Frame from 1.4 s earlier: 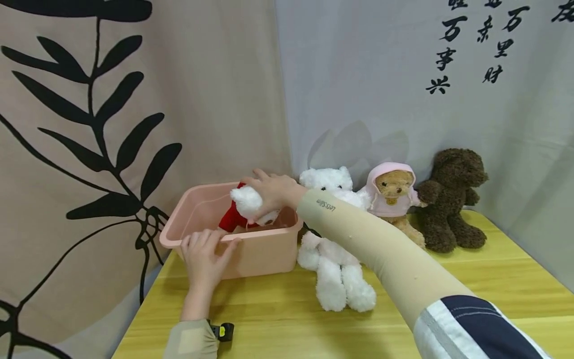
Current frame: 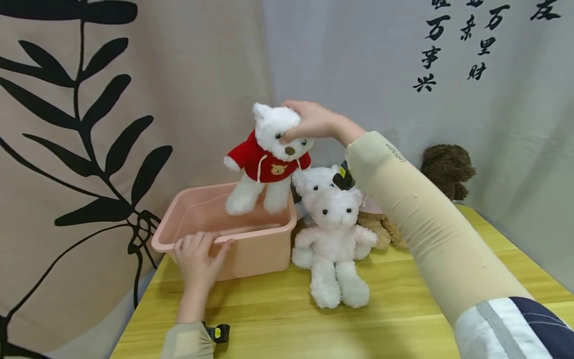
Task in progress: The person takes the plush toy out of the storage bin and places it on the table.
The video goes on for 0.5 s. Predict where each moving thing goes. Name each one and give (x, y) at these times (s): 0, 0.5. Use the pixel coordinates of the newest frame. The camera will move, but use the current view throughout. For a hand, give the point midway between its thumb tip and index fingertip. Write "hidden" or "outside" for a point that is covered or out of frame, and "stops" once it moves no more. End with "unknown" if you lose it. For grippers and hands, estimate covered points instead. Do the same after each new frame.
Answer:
white teddy bear in red hoodie: (270, 160) (332, 119)
right hand: (274, 129) (345, 82)

